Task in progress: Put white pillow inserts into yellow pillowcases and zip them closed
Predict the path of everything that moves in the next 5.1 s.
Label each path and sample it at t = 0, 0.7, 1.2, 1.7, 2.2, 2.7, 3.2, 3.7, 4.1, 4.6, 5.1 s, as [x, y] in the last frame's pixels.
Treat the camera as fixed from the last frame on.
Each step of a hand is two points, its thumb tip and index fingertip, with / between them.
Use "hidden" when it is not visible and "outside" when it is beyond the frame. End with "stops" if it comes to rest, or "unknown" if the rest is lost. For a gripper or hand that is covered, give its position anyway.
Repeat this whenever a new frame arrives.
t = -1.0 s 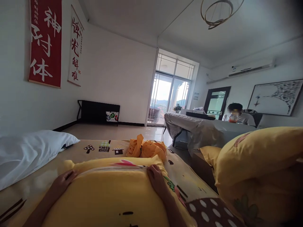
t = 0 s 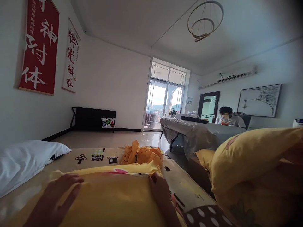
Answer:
yellow pillowcase with pillow inside: [105, 199] [100, 192] [96, 197] [100, 188] [100, 187] [97, 186] [102, 186] [102, 185] [102, 190] [102, 193] [103, 193]
left hand: [79, 187]/[82, 183] [145, 174]/[146, 178] [142, 176]/[143, 181] [148, 184]/[151, 182] [147, 181]/[149, 181] [145, 181]/[149, 182] [145, 180]/[147, 184] [145, 179]/[146, 184] [144, 179]/[144, 184] [144, 180]/[146, 182] [146, 181]/[151, 181]

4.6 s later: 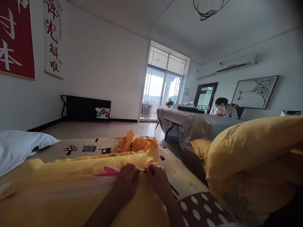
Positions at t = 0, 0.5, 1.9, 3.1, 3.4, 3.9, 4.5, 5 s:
yellow pillowcase with pillow inside: [87, 191] [88, 191] [90, 187] [93, 181] [93, 181] stops
left hand: [138, 174]/[140, 176] [139, 175]/[144, 174] [146, 177]/[148, 180] [143, 178]/[146, 181] stops
right hand: [146, 168]/[147, 176] [146, 168]/[147, 176] [151, 179]/[146, 175] [151, 179]/[147, 179] [149, 180]/[146, 177] [149, 177]/[146, 179] [149, 178]/[147, 180] [149, 175]/[146, 179]

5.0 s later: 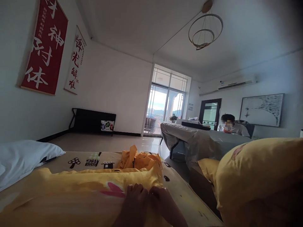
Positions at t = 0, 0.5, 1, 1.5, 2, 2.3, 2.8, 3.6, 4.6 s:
yellow pillowcase with pillow inside: [95, 200] [94, 203] [94, 197] [93, 213] [96, 208] [96, 207] [89, 212] [90, 211] [84, 217]
left hand: [144, 200]/[148, 200] [144, 194]/[148, 195] [140, 193]/[144, 190] [117, 188]/[120, 190] [119, 186]/[120, 189] [114, 184]/[117, 189] [97, 193]/[101, 198] [95, 197]/[101, 202] [91, 196]/[93, 203]
right hand: [152, 195]/[148, 200] [154, 194]/[150, 197] [154, 191]/[149, 193] [153, 193]/[148, 196] [138, 187]/[136, 193] [140, 186]/[140, 193] [134, 191]/[129, 192] [102, 198]/[99, 200] [101, 198]/[98, 205]

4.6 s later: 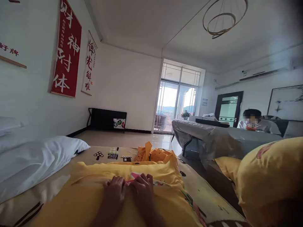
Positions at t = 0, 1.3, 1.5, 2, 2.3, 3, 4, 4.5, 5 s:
yellow pillowcase with pillow inside: [121, 197] [123, 200] [124, 198] [125, 199] [126, 201] [116, 195] [119, 194] [119, 195] [119, 191]
left hand: [123, 181]/[126, 187] [125, 182]/[127, 188] [121, 179]/[124, 183] [106, 175]/[109, 180] [93, 176]/[93, 184] [83, 178]/[84, 187] [72, 180]/[70, 188] [78, 185]/[72, 192] unknown
right hand: [131, 184]/[130, 189] [133, 183]/[133, 188] [136, 180]/[133, 185] [139, 178]/[135, 184] [138, 178]/[134, 184] [136, 180]/[133, 183] [134, 179]/[132, 181] [134, 181]/[133, 181] [132, 181]/[130, 182]

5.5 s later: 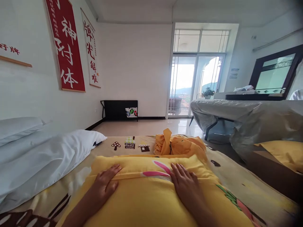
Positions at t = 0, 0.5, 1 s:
yellow pillowcase with pillow inside: [147, 194] [146, 208] [141, 209]
left hand: [113, 181]/[119, 168] [95, 187]/[100, 182] [98, 181]/[103, 179]
right hand: [175, 172]/[173, 163] [195, 195]/[182, 181] [195, 181]/[189, 179]

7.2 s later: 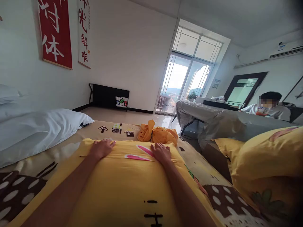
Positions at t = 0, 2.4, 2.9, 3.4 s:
yellow pillowcase with pillow inside: [124, 184] [117, 185] [117, 193] [120, 207]
right hand: [152, 147]/[152, 148] [200, 201]/[195, 207] [213, 223]/outside [180, 184]/[179, 169]

